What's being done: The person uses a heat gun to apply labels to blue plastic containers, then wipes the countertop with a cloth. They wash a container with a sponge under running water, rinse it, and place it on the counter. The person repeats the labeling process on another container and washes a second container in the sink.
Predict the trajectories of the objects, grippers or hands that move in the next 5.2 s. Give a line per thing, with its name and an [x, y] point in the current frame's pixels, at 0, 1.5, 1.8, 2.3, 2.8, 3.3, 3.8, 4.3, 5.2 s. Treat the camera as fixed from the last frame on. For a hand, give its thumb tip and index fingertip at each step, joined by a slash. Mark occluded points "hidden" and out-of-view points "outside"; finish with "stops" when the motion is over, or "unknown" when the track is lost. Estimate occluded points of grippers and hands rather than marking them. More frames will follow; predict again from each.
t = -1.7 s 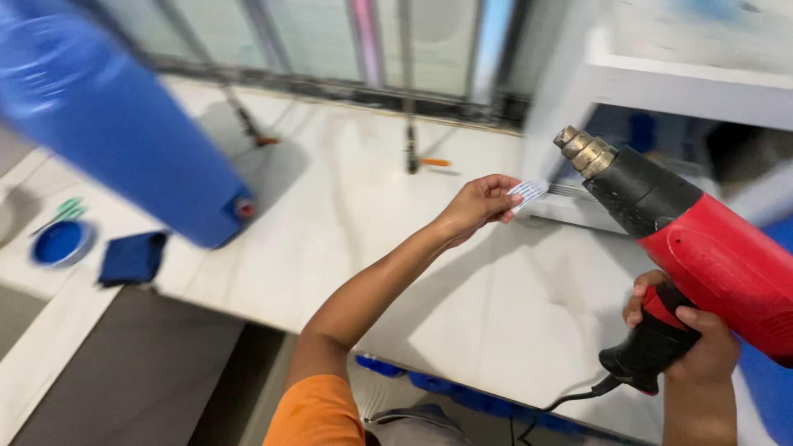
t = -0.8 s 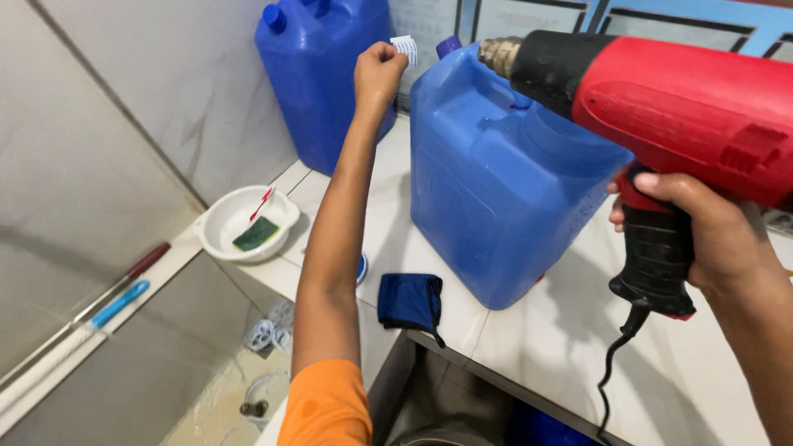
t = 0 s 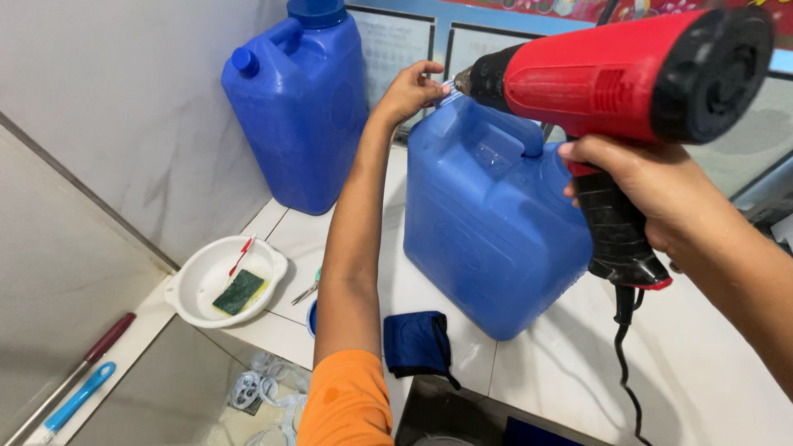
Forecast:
red and black heat gun: [613, 97] [584, 134] outside hidden hidden hidden hidden hidden hidden
small white printed seal label: [449, 89] [421, 84] [421, 84] hidden hidden hidden hidden hidden hidden
dark blue cloth: [416, 343] [416, 343] [416, 343] [416, 343] [373, 339] [427, 335] outside outside [442, 362]
left hand: [457, 84]/[452, 62] [263, 108]/[263, 85] [530, 270]/[558, 264] [646, 325]/[664, 319] [372, 340]/[357, 337] [388, 298]/[385, 309] outside outside [485, 430]/[465, 405]
right hand: [566, 150]/[570, 147] [564, 198]/[568, 191] outside outside unknown

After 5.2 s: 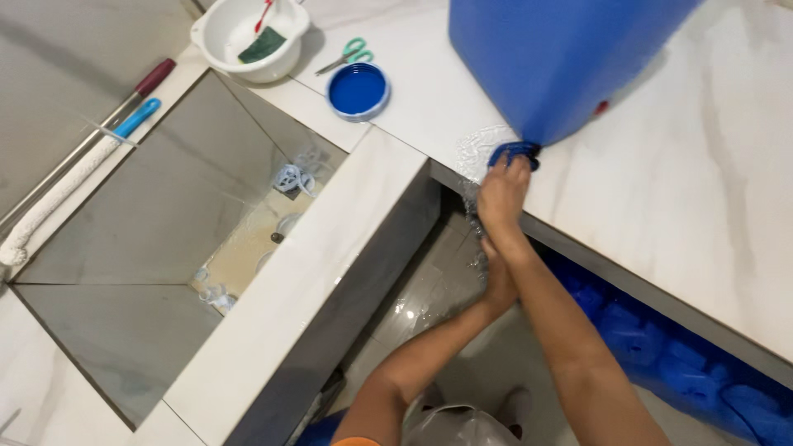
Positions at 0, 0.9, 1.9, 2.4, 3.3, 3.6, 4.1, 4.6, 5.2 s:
dark blue cloth: [513, 157] [300, 163] [700, 225] outside [730, 64] [671, 53] [646, 131] [560, 185] [395, 140]
left hand: [536, 251]/[520, 226] [293, 141]/[312, 134] [626, 233]/[617, 217] outside outside [644, 88]/[648, 71] [697, 214]/[700, 191] [531, 249]/[551, 234] [428, 163]/[436, 151]
right hand: [490, 162]/[505, 142] [305, 163]/[313, 156] outside outside [653, 49]/[667, 31] [567, 78]/[551, 61] [589, 141]/[562, 124] [551, 200]/[542, 171] [426, 124]/[425, 108]

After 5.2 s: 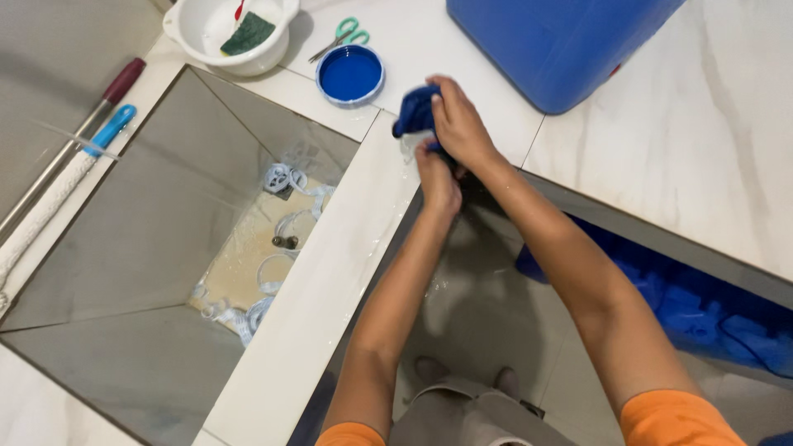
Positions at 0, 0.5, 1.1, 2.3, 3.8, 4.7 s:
dark blue cloth: [419, 114] [238, 203] [348, 161] [696, 119] [491, 135] [412, 98]
blue round cap with white rim: [349, 74] [349, 74] [349, 74] [349, 74] [349, 74] [321, 85]
left hand: [429, 140]/[436, 127] [221, 170]/[256, 166] [304, 160]/[316, 162] [676, 176]/[664, 167] [517, 206]/[518, 194] [340, 128]/[330, 123]
right hand: [429, 99]/[425, 82] [215, 206]/[233, 202] [392, 113]/[386, 114] [696, 68]/[736, 56] [491, 158]/[482, 127] [390, 65]/[409, 43]

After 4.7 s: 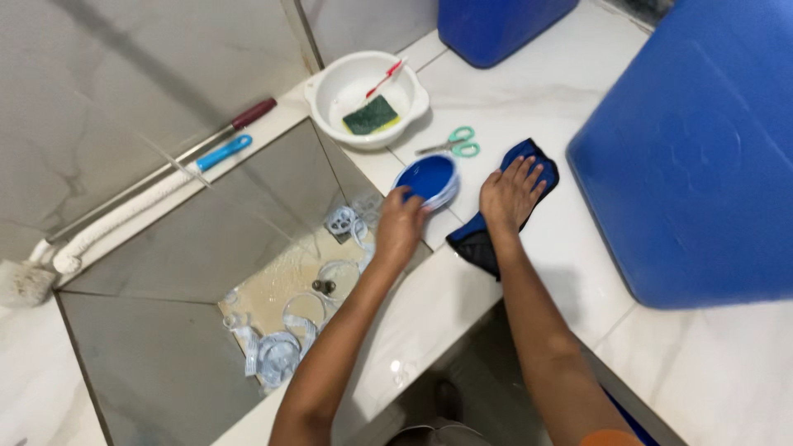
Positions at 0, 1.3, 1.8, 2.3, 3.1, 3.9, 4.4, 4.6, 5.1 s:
dark blue cloth: [506, 204] [501, 214] [387, 291] [367, 282] [268, 287] outside outside outside [440, 240]
blue round cap with white rim: [426, 181] [260, 192] [249, 238] [549, 310] hidden hidden hidden hidden hidden
left hand: [426, 211]/[418, 202] [253, 153]/[257, 161] [257, 220]/[246, 220] [509, 302]/[518, 283] [228, 390]/[219, 374] outside outside outside outside
right hand: [496, 168]/[522, 153] [489, 186]/[504, 174] [403, 295]/[398, 274] [367, 225]/[354, 220] [252, 251]/[262, 243] [236, 401]/[219, 391] [215, 401]/[211, 386] outside [438, 236]/[444, 222]

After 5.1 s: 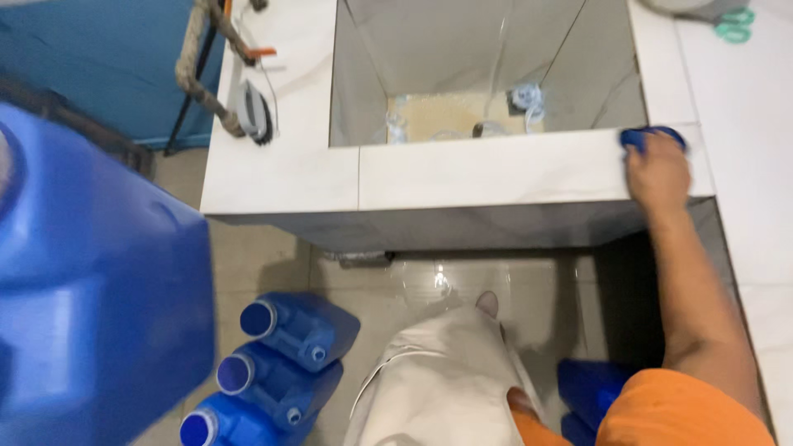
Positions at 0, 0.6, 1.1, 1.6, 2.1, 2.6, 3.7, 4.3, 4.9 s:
dark blue cloth: [652, 139] [766, 122] stops
mint-green handled scissors: [731, 25] [731, 21] [707, 47] [690, 45] [623, 35] [623, 10] outside outside [664, 10]
blue jug with red cap: [93, 285] outside [503, 65] [512, 67] [523, 82] [524, 94] [462, 78] [489, 50] [471, 69]
white plastic cap seal band: [302, 197] outside [540, 99] [563, 96] [562, 101] [564, 115] [657, 110] [615, 98] hidden
left hand: [47, 308]/[34, 298] outside [487, 92]/[474, 78] [509, 86]/[500, 72] [525, 96]/[523, 91] [523, 98]/[521, 97] [432, 83]/[418, 76] [481, 46]/[463, 36] [444, 81]/[422, 76]
right hand: [631, 150]/[647, 141] [742, 40]/[742, 36] [704, 80]/[713, 80] [681, 73]/[681, 81] [621, 69]/[604, 107] [615, 41]/[606, 62] [624, 54]/[641, 44] [596, 2]/outside [634, 94]/[636, 80]

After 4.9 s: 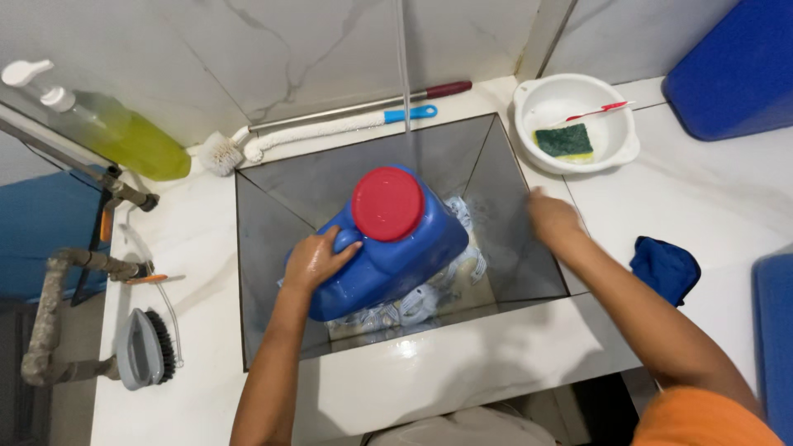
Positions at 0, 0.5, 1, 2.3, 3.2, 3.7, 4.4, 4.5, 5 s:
mint-green handled scissors: [549, 196] [602, 240] stops
blue jug with red cap: [382, 250] [427, 211] [426, 223] [360, 240] [353, 256] [378, 249] [358, 265] [355, 267] [360, 263]
green and yellow sponge: [565, 142] [556, 141] [462, 162] [337, 268] [420, 225] [380, 192] [344, 211] [368, 213] [437, 216]
left hand: [360, 245]/[337, 237] [435, 166]/[433, 157] [443, 193]/[429, 185] [316, 227]/[302, 237] [283, 249]/[292, 267] [337, 233]/[328, 237] [338, 238]/[327, 230] [335, 249]/[325, 238] [326, 253]/[318, 246]
right hand: [542, 213]/[540, 198] [547, 143]/[569, 138] [457, 185]/[463, 156] [357, 284]/[345, 269] [411, 227]/[415, 228] [395, 186]/[390, 192] [370, 200]/[371, 201] [386, 212]/[386, 211] [418, 209]/[417, 217]

